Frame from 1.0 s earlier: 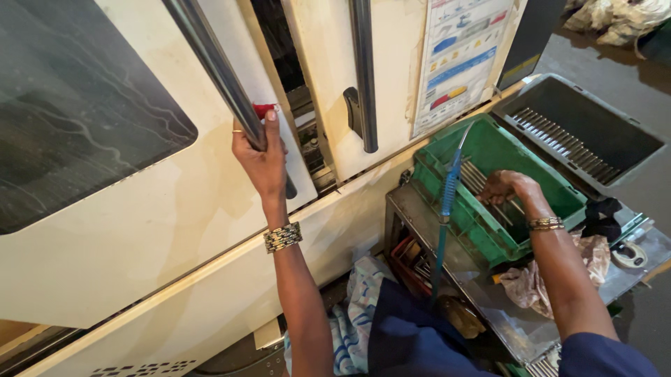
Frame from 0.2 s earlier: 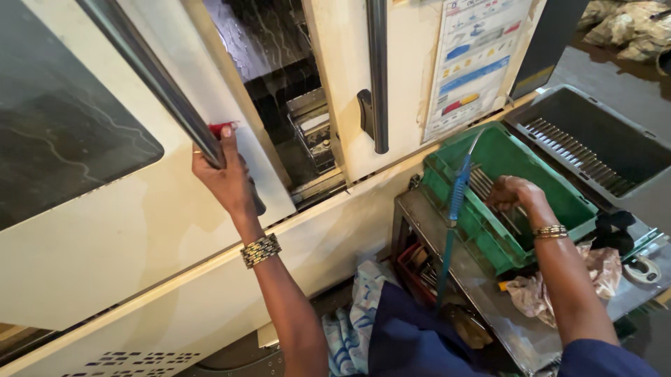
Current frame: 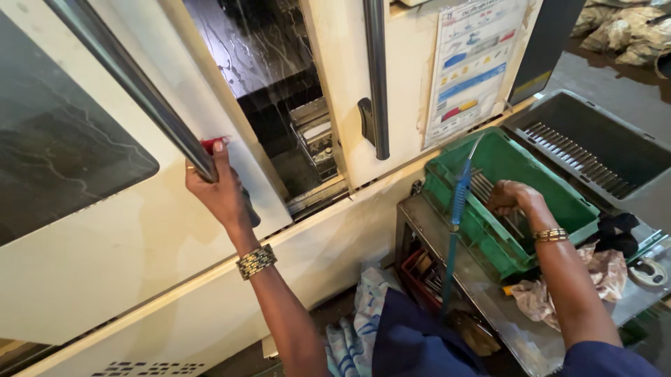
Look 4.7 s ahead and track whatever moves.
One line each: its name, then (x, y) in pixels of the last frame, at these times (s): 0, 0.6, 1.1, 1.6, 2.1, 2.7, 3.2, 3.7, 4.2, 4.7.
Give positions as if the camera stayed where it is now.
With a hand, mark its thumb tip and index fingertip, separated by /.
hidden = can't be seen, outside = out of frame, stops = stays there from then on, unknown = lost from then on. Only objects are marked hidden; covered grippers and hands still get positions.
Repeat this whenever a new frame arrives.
cream sliding machine door with window and black handle: (124, 173) (116, 176) (127, 170) (132, 168) (117, 179) (43, 218) outside outside outside outside
thin steel rod: hidden hidden (507, 221) (507, 221) (509, 223) (522, 207) (423, 172) (314, 134) (193, 91) (198, 75)
left hand: (218, 141)/(222, 148) (209, 146)/(212, 151) (216, 142)/(218, 152) (218, 139)/(221, 145) (192, 146)/(185, 151) (137, 167)/(140, 176) (77, 190)/(88, 200) (57, 197)/(64, 205) (60, 198)/(65, 205) (60, 201)/(66, 210)
right hand: (479, 212)/(487, 216) (479, 216)/(492, 217) (480, 210)/(489, 215) (476, 215)/(495, 215) (483, 213)/(492, 215) (485, 196)/(490, 195) (487, 196)/(491, 191) (306, 175)/(302, 166) (173, 77)/(175, 87) (155, 59)/(161, 62)

